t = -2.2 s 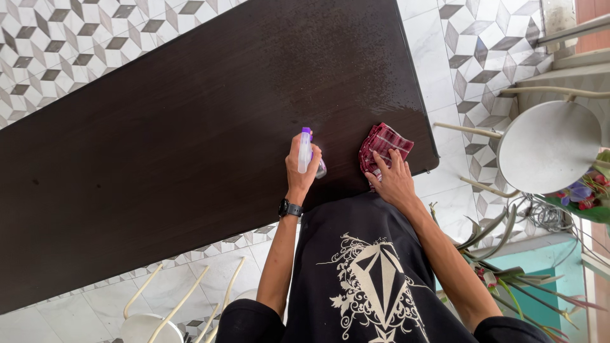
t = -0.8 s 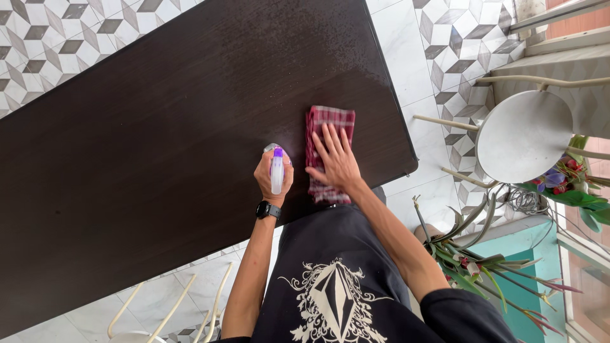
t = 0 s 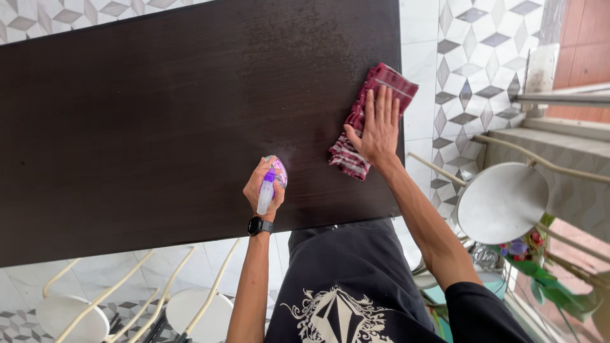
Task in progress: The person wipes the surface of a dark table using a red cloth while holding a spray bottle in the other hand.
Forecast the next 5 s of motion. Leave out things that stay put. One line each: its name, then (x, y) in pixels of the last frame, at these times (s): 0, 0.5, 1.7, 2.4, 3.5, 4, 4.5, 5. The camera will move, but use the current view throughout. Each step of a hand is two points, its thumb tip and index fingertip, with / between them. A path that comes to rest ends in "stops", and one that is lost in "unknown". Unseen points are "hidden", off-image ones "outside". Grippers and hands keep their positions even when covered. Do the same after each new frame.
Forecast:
clear spray bottle with purple nozzle: (271, 181) (282, 178) (280, 173) (282, 175) (280, 175) (282, 169) (271, 200) (272, 210)
red plaid cloth: (374, 120) (343, 164) (353, 173) (337, 114) (357, 114) (354, 183) (397, 157) (341, 186)
left hand: (277, 176)/(274, 167) (290, 168)/(281, 165) (282, 161)/(276, 162) (286, 165)/(277, 166) (282, 162)/(275, 164) (285, 159)/(279, 160) (270, 192)/(269, 185) (272, 200)/(272, 194)
right hand: (346, 126)/(373, 90) (324, 181)/(327, 144) (338, 194)/(334, 158) (314, 134)/(317, 90) (329, 126)/(350, 88) (330, 215)/(347, 170) (373, 154)/(407, 137) (315, 215)/(336, 176)

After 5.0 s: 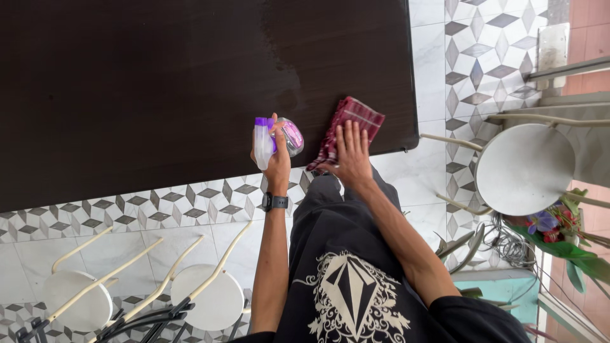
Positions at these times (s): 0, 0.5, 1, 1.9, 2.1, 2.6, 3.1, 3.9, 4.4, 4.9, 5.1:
clear spray bottle with purple nozzle: (278, 140) (265, 159) (268, 147) (259, 132) (254, 126) (255, 117) (260, 120) (258, 123) (260, 125) (260, 125) (265, 123)
red plaid cloth: (347, 134) (401, 107) (328, 127) (327, 29) (314, 66) (358, 70) (321, 34) outside (313, 31) outside outside
left hand: (278, 128)/(279, 124) (264, 151)/(268, 145) (267, 137)/(271, 130) (260, 121)/(259, 116) (256, 115)/(255, 110) (260, 106)/(258, 101) (267, 110)/(258, 108) (262, 119)/(260, 118) (266, 119)/(261, 121) (268, 118)/(262, 120) (273, 118)/(266, 119)
right hand: (318, 166)/(342, 124) (384, 109)/(421, 82) (310, 172)/(316, 120) (294, 67)/(318, 7) (287, 107)/(305, 46) (325, 101)/(367, 45) (293, 79)/(312, 9) (329, 11)/outside (287, 66)/(307, 7) (335, 11)/outside outside

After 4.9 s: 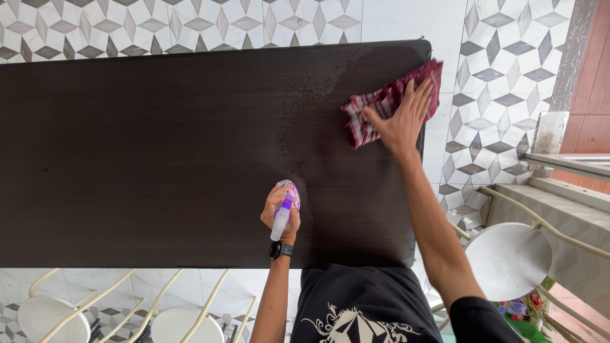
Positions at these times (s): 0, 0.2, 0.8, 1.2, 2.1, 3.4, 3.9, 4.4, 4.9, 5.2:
clear spray bottle with purple nozzle: (285, 205) (290, 203) (288, 203) (293, 207) (291, 203) (291, 206) (296, 203) (298, 210) (282, 166) (287, 164)
red plaid cloth: (396, 101) (396, 77) (377, 138) (392, 92) (380, 173) (401, 147) (380, 106) (367, 168) (372, 189) (411, 138)
left hand: (294, 201)/(286, 199) (299, 203)/(290, 197) (297, 202)/(288, 197) (302, 203)/(293, 199) (301, 202)/(291, 196) (301, 203)/(291, 200) (305, 200)/(295, 198) (311, 202)/(290, 192) (292, 159)/(280, 153) (295, 153)/(287, 139)
right hand: (365, 111)/(417, 79) (366, 82)/(415, 48) (341, 156)/(380, 115) (352, 96)/(400, 55) (355, 179)/(366, 146) (379, 144)/(400, 117) (352, 103)/(373, 73) (340, 169)/(355, 139) (348, 189)/(363, 160) (386, 133)/(413, 106)

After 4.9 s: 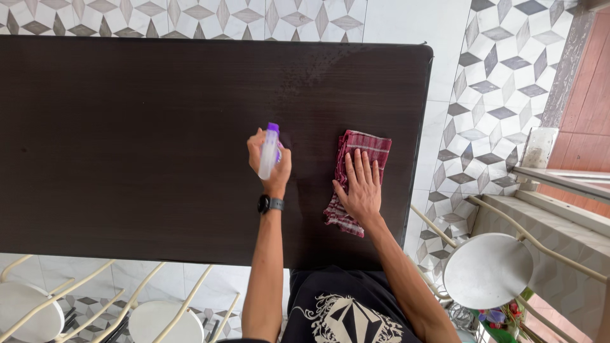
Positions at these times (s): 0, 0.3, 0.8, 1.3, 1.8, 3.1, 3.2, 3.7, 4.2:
red plaid cloth: (357, 181) (398, 133) (372, 102) (363, 169) (390, 88) (380, 94) (372, 95) (370, 154) (375, 100)
left hand: (281, 145)/(270, 137) (284, 139)/(277, 124) (288, 137)/(280, 127) stops
right hand: (334, 180)/(350, 152) (373, 127)/(401, 102) (343, 100)/(366, 71) (339, 172)/(352, 143) (362, 83)/(385, 54) (352, 81)/(367, 66) (342, 82)/(358, 60) (346, 144)/(353, 119) (353, 87)/(363, 57)

